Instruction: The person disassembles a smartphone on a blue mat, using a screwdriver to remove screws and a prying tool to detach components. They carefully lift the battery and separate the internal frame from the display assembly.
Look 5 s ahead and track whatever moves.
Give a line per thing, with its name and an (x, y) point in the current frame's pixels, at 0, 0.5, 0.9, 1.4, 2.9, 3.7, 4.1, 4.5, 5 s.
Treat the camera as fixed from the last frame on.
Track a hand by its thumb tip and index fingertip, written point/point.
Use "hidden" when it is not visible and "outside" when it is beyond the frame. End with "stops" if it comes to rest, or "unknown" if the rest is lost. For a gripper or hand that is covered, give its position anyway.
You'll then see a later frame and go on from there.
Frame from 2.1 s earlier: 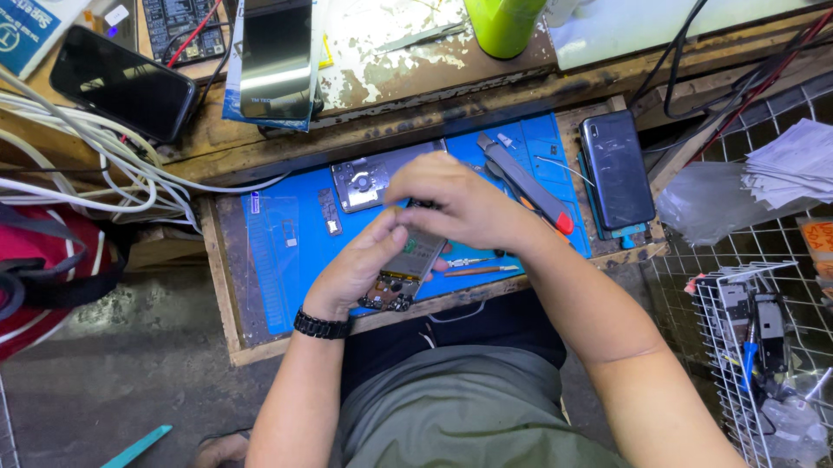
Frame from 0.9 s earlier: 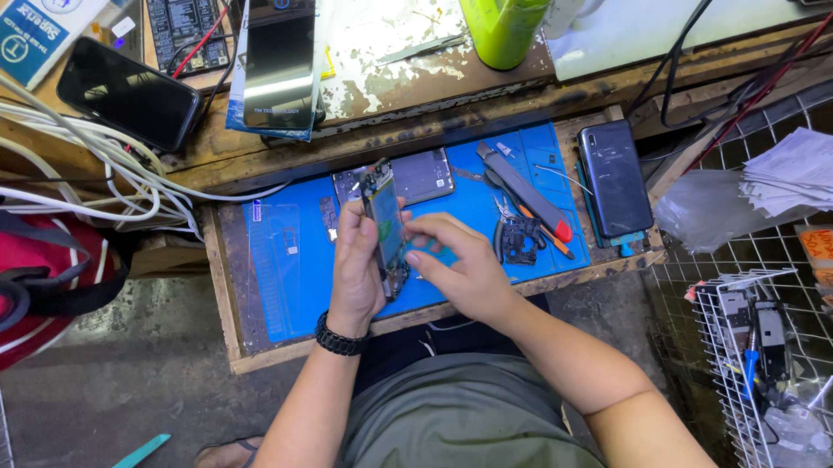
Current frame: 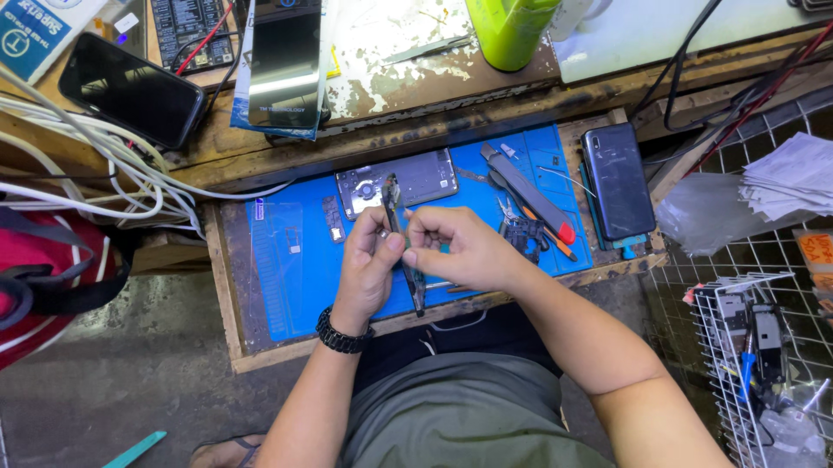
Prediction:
opened smartphone chassis with battery: (405, 244) (411, 251) (412, 259) (413, 257) (409, 259) (408, 275) (407, 275) (382, 260) (390, 268)
left hand: (399, 238)/(399, 223) (403, 245)/(407, 230) (400, 248)/(414, 231) (396, 254)/(418, 221) (402, 249)/(418, 226) (402, 254)/(419, 242) (396, 248)/(415, 239) (358, 239)/(390, 220) (374, 251)/(395, 228)
right hand: (407, 259)/(424, 254) (411, 268)/(427, 263) (409, 271)/(422, 273) (405, 269)/(425, 280) (401, 278)/(428, 276) (406, 281)/(419, 297) (401, 275)/(418, 290) (446, 288)/(434, 266) (459, 304)/(444, 293)

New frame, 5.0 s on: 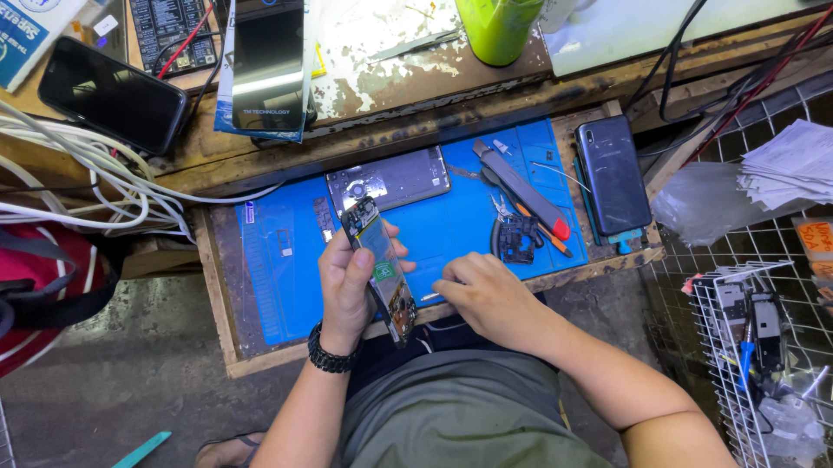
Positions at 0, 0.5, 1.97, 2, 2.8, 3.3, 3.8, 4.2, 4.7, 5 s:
opened smartphone chassis with battery: (381, 269) (384, 269) (414, 305) (415, 308) (415, 308) (410, 302) (406, 310) stops
left hand: (364, 253)/(386, 228) (369, 255)/(388, 228) (406, 288)/(409, 247) (408, 291)/(404, 246) (408, 285)/(411, 231) (393, 283)/(391, 224) (386, 290)/(388, 228) (390, 292)/(388, 229) stops
right hand: (454, 303)/(438, 293) (456, 298)/(443, 281) (409, 314)/(416, 316) (410, 317)/(416, 320) (412, 309)/(421, 315) (481, 375)/(480, 367) (472, 284)/(467, 262) (475, 291)/(476, 276) (540, 313)/(543, 292) (552, 323)/(556, 315)

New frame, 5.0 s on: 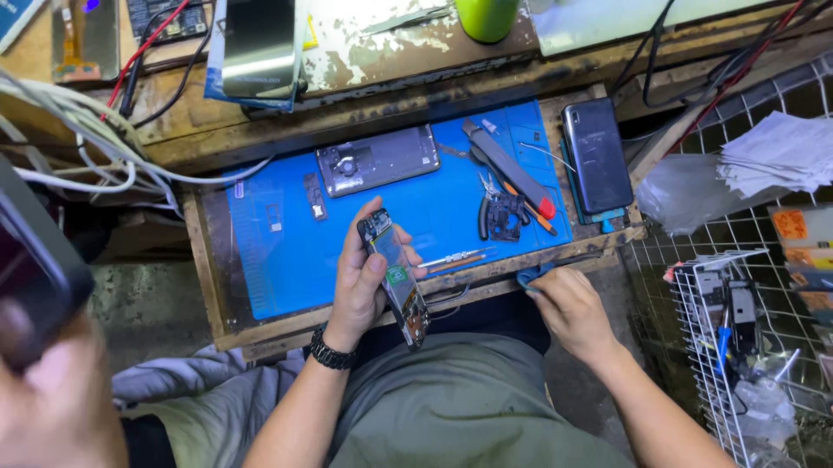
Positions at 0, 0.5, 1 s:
blue cloth: (528, 277) (492, 278) (516, 282)
left hand: (378, 259)/(377, 201) (397, 265)/(390, 202) (401, 264)/(390, 204)
right hand: (534, 299)/(537, 291) (511, 267)/(507, 262) (565, 290)/(558, 283)

